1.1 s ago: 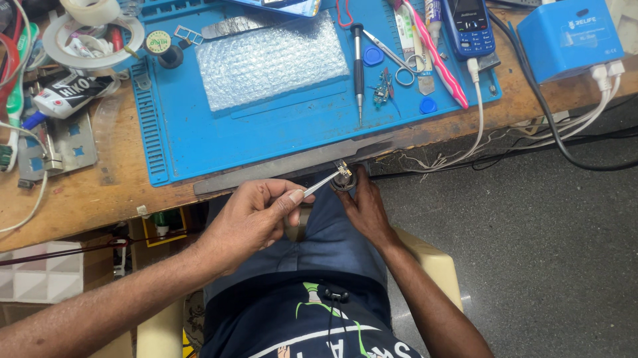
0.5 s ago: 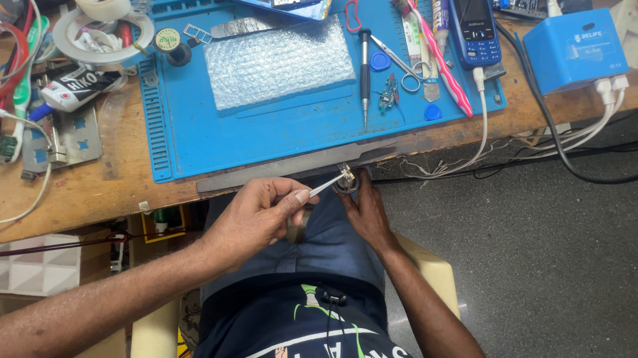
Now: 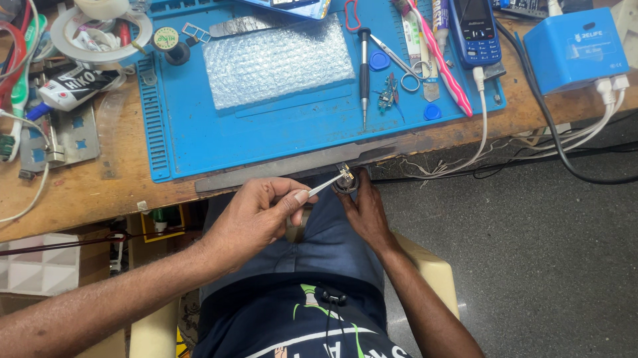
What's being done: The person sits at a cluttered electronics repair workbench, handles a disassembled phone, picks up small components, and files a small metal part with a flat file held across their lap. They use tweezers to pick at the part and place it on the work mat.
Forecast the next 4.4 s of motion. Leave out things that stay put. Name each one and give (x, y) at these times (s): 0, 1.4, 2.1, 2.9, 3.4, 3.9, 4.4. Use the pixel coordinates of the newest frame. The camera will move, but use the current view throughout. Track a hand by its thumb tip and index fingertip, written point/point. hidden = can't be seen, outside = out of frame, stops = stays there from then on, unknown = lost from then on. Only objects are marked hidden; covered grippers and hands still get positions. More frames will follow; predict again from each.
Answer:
metal tweezers: (313, 192) (313, 192) (314, 191) (314, 194) (314, 192) (310, 194) (247, 170)
left hand: (305, 195)/(316, 206) (306, 195)/(315, 206) (306, 195)/(317, 205) (306, 198)/(313, 208) (305, 195)/(314, 206) (299, 199)/(313, 205) (226, 188)/(247, 187)
right hand: (336, 188)/(348, 169) (336, 187)/(346, 169) (337, 187)/(347, 168) (336, 188)/(347, 172) (339, 188)/(348, 172) (340, 188)/(348, 170) (349, 200)/(353, 179)

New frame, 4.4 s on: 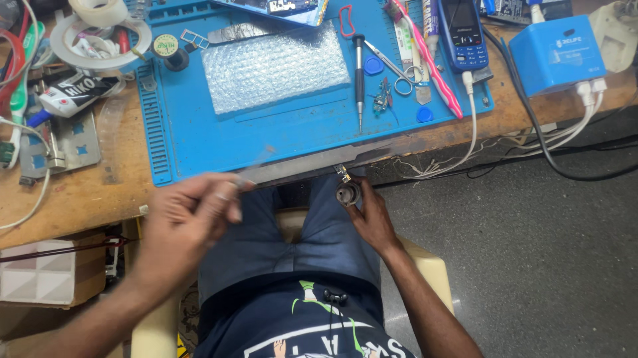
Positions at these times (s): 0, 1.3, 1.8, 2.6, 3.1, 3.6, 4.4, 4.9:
metal tweezers: (247, 172) hidden hidden hidden hidden (66, 99) (73, 130) (73, 130)
hot air gun with black cord: (350, 196) outside outside outside outside hidden hidden hidden
small circuit board: (343, 174) (343, 174) (343, 174) (343, 174) (343, 174) (343, 174) (342, 164) (347, 141)
flat metal file: (294, 165) (294, 165) (294, 165) (294, 165) (294, 165) (294, 165) (290, 157) (161, 115)
left hand: (227, 190)/(247, 189) (145, 161)/(140, 130) unknown
right hand: (345, 200)/(349, 180) outside outside outside unknown

